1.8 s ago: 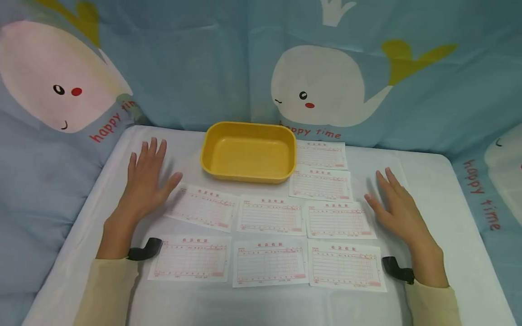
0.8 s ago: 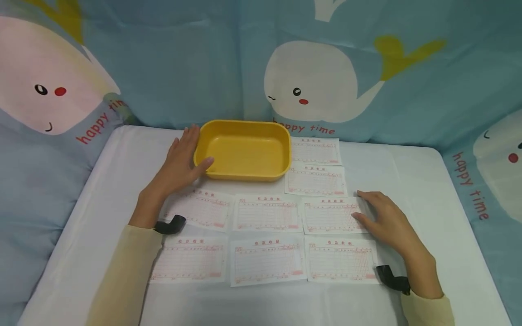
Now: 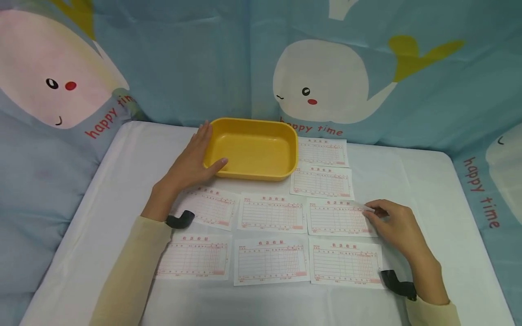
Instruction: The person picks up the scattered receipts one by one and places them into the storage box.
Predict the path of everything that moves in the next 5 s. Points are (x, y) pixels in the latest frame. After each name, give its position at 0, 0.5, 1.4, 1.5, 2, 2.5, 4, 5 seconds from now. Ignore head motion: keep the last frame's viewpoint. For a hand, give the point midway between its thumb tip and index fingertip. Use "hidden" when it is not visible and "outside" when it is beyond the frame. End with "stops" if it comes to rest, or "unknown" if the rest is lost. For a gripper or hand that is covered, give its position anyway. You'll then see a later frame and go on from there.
white receipt with red print: (342, 219) (341, 221) (346, 207) (345, 213) (333, 183) (299, 155) (255, 148) (248, 157)
right hand: (363, 213) (367, 214) (377, 204) (375, 205) (367, 180) (327, 152) (269, 134) (284, 147)

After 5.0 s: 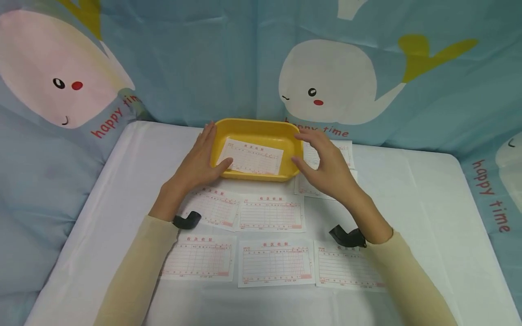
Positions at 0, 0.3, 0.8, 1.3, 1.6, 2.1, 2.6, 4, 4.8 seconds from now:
white receipt with red print: (349, 266) (349, 266) (349, 266) (349, 266) (349, 266) (352, 267) (352, 265) (348, 243) (321, 196)
right hand: (290, 148) (302, 171) (328, 217) (351, 240) (362, 248) (370, 257) (369, 268) (378, 250) (351, 206)

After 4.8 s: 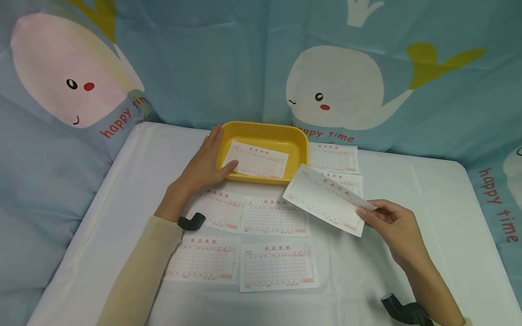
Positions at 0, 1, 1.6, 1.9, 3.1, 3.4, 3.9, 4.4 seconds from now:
white receipt with red print: (326, 200) (284, 154) (265, 151) (263, 149) (256, 160) stops
white receipt with red print: (347, 183) (347, 183) (347, 183) (347, 183) (347, 183) (347, 183) (347, 183) (333, 183)
right hand: (356, 211) (309, 154) (287, 143) (280, 137) (318, 153) (332, 170) (341, 182) (345, 184)

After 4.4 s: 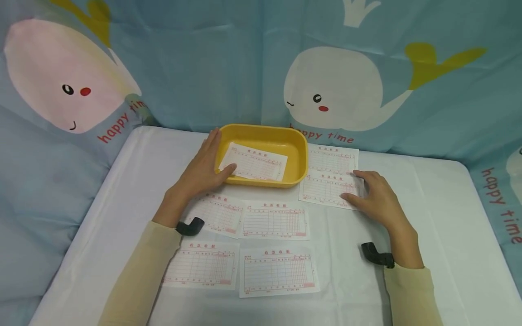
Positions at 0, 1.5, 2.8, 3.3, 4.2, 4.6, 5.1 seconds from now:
white receipt with red print: (331, 190) (334, 194) (341, 173) (312, 159) (266, 153) (262, 155) (260, 155)
right hand: (346, 186) (354, 192) (369, 179) (337, 162) (285, 143) (278, 142) (273, 137)

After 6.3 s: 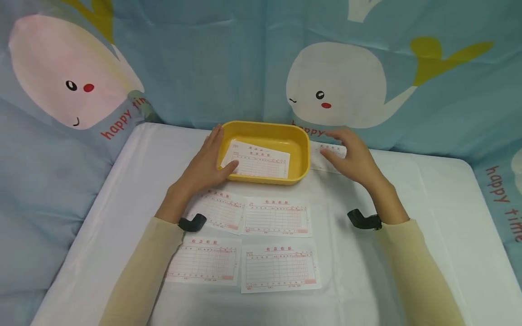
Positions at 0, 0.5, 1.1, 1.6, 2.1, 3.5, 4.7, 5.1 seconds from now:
white receipt with red print: (326, 157) (326, 157) (326, 157) (333, 158) (334, 158) (335, 167) (348, 150) (342, 142)
right hand: (321, 142) (342, 153) (347, 153) (348, 155) (349, 154) (347, 165) (367, 152) (368, 143)

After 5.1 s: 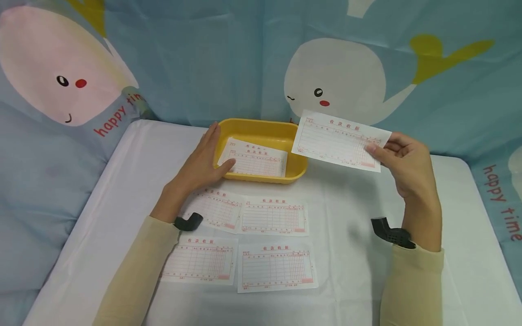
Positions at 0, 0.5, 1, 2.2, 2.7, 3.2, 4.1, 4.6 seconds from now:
white receipt with red print: (340, 140) (307, 138) (278, 140) (261, 149) (256, 161) stops
right hand: (367, 142) (334, 136) (297, 131) (273, 133) (272, 126) (274, 144) (289, 229) (295, 254)

